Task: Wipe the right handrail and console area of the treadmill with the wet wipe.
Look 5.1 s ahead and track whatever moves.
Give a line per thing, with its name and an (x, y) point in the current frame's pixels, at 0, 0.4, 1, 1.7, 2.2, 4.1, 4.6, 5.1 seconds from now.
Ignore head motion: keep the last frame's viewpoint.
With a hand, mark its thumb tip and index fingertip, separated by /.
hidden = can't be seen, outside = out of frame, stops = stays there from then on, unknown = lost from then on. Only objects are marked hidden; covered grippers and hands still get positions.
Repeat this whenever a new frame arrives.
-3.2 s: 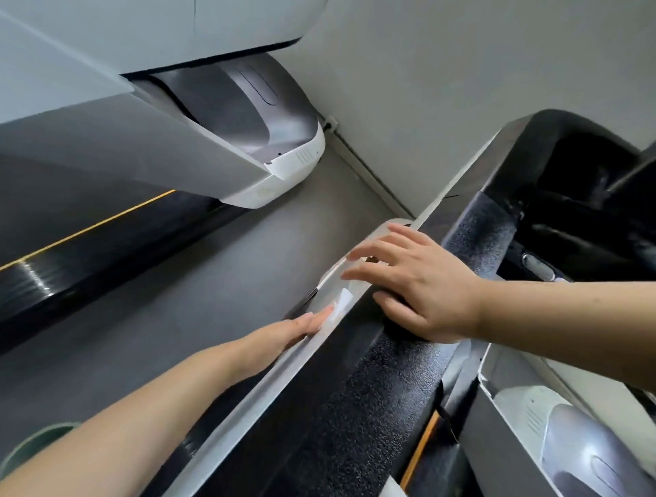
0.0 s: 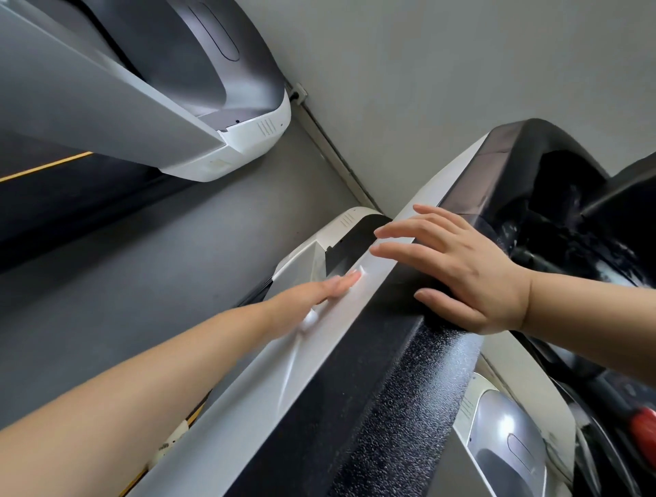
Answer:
white wet wipe: (313, 317) (345, 274) (392, 279) (373, 245) (416, 227) hidden hidden (382, 235)
left hand: (361, 277)/(373, 273) (341, 264)/(351, 272) (383, 269)/(408, 269) (361, 237)/(375, 244) (416, 230)/(423, 225) unknown
right hand: (399, 274)/(367, 239) (400, 277)/(366, 240) (455, 219)/(432, 209) (468, 214)/(436, 207) (465, 212)/(434, 208) (474, 177)/(447, 179) (467, 186)/(438, 187) (469, 186)/(437, 188)

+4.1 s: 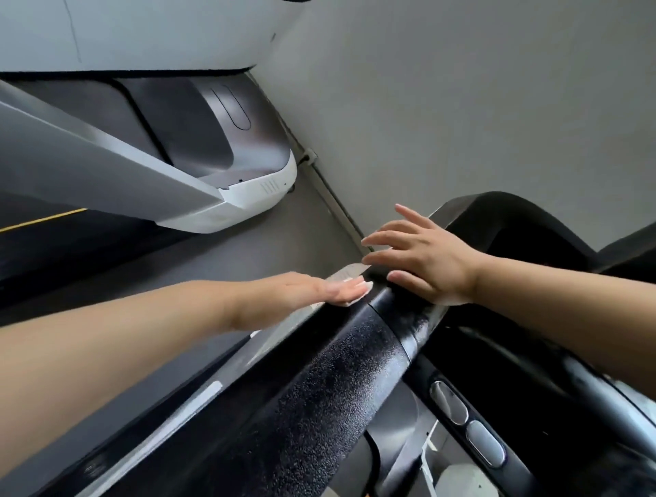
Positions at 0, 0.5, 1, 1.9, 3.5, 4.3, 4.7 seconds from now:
white wet wipe: hidden hidden (324, 306) (334, 295) (365, 268) (366, 269) (359, 276)
right hand: (376, 257)/(369, 255) (373, 266)/(362, 263) (375, 266)/(360, 263) (375, 266)/(356, 261) (412, 238)/(393, 233) (410, 242)/(387, 230) (446, 217)/(429, 215)

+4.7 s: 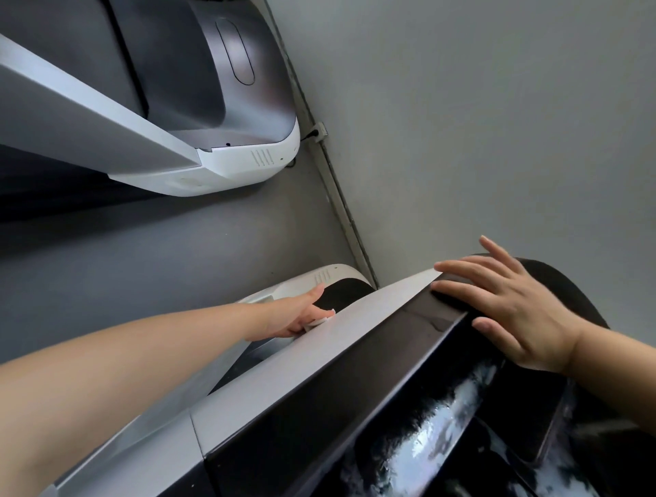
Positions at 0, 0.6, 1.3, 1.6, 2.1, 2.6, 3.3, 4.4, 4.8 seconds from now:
white wet wipe: (318, 323) (398, 294) (433, 276) (464, 271) (439, 264) (397, 281) (373, 289) (492, 265) (550, 286)
left hand: (323, 286)/(336, 312) (387, 266)/(406, 293) (432, 242)/(432, 277) (460, 238)/(465, 267) (448, 233)/(458, 270) (401, 252)/(419, 286) (383, 257)/(393, 297) (509, 296)/(503, 269) (557, 333)/(557, 290)
right hand: (454, 301)/(430, 278) (457, 301)/(430, 257) (469, 299)/(461, 264) (502, 291)/(499, 251) (526, 301)/(521, 241) (514, 291)/(495, 248) (512, 290)/(492, 251) (521, 309)/(536, 255) (570, 429)/(629, 402)

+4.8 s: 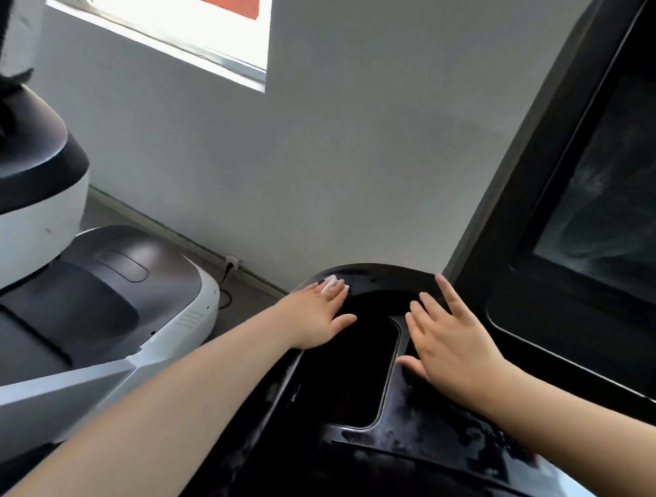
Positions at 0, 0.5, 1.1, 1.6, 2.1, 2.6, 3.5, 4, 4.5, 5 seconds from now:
white wet wipe: (329, 284) (402, 311) (404, 429) (442, 423) (493, 441) (501, 479) outside outside outside outside
left hand: (350, 311)/(345, 279) (393, 351)/(421, 307) (388, 483)/(419, 440) (455, 470)/(468, 416) (503, 482)/(514, 431) outside/(502, 486) outside outside outside outside
right hand: (408, 369)/(431, 317) (439, 376)/(443, 333) (483, 475)/(476, 457) outside/(523, 467) outside/(583, 479) outside outside outside outside outside

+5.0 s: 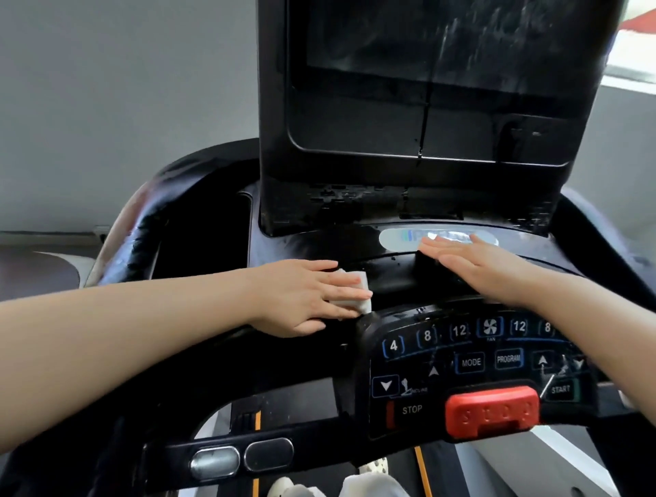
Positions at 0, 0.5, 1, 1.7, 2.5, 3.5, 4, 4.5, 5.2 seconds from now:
white wet wipe: (355, 292) (389, 287) (443, 269) (387, 240) (415, 222) (456, 211) (471, 209) (429, 223) (377, 259)
left hand: (330, 322)/(365, 308) (351, 306)/(364, 306) (414, 282)/(448, 285) (382, 266)/(400, 236) (433, 257)/(432, 218) (362, 271)/(348, 228) (367, 267)/(353, 224) (356, 274)/(343, 234) (338, 279)/(345, 241)
right hand: (442, 255)/(413, 244) (453, 250)/(420, 242) (467, 253)/(433, 246) (482, 248)/(455, 235) (484, 242)/(454, 234) (442, 224)/(428, 211) (456, 224)/(443, 208) (432, 247)/(410, 214) (404, 284)/(363, 276)

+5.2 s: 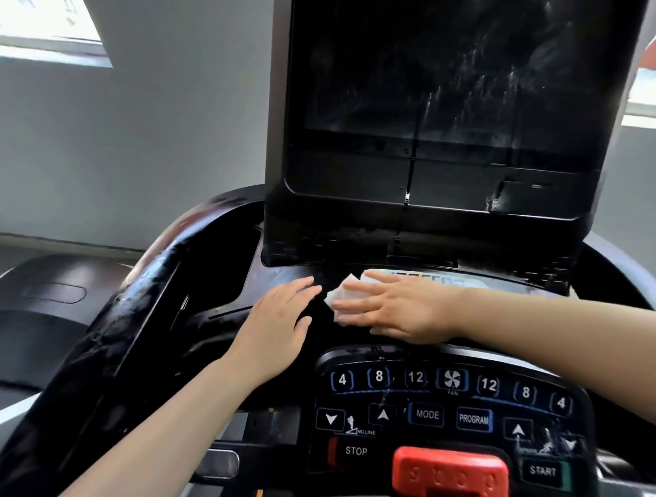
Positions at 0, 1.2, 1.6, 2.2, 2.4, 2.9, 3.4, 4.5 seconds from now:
white wet wipe: (347, 299) hidden hidden (453, 321) (473, 322) (479, 295) (486, 283) (407, 260)
left hand: (307, 314)/(319, 279) (352, 334)/(350, 328) (407, 309)/(397, 302) (427, 322)/(406, 306) (419, 319)/(409, 306) (422, 319)/(408, 317) (395, 319)/(405, 282) (389, 320)/(408, 282)

